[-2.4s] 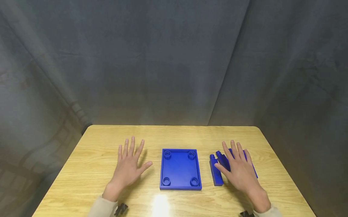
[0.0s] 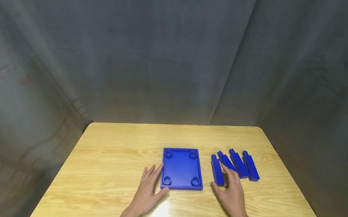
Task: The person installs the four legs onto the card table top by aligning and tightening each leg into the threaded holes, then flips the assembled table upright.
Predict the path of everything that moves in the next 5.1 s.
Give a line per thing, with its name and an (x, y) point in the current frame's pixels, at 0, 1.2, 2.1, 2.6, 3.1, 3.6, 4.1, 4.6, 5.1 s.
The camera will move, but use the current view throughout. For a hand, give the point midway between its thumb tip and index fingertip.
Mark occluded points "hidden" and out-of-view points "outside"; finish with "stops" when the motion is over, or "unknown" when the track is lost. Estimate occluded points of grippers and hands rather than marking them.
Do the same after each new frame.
blue square table leg with threaded end: (217, 171) (216, 171) (221, 174) (221, 175) (220, 162) (204, 150) (188, 139) (177, 141) (172, 145)
right hand: (219, 175) (220, 177) (231, 174) (230, 171) (230, 158) (211, 143) (193, 132) (179, 134) (173, 137)

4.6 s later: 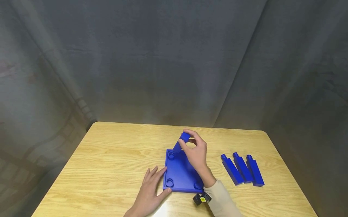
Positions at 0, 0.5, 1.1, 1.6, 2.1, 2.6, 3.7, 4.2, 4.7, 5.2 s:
blue square table leg with threaded end: (181, 143) (175, 147) (174, 148) stops
right hand: (182, 136) (177, 139) (174, 142) (172, 142) (175, 140) (175, 142) (175, 142) (173, 143) stops

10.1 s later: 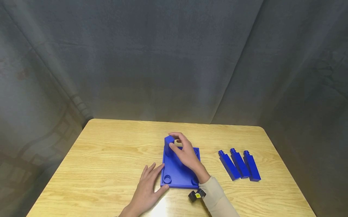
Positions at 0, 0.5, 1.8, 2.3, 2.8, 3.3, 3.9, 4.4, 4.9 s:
right hand: (171, 140) (171, 141) (183, 144) (207, 153) (232, 163) (239, 166) (237, 169) stops

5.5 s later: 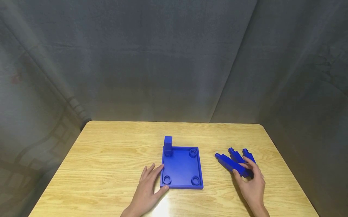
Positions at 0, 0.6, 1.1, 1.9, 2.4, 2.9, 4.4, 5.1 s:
blue square table leg with threaded end: (230, 165) (227, 168) (225, 170) (218, 161) (208, 149) (199, 144) (195, 145) (194, 145)
right hand: (243, 166) (239, 169) (238, 171) (228, 158) (216, 144) (204, 138) (200, 139) (200, 138)

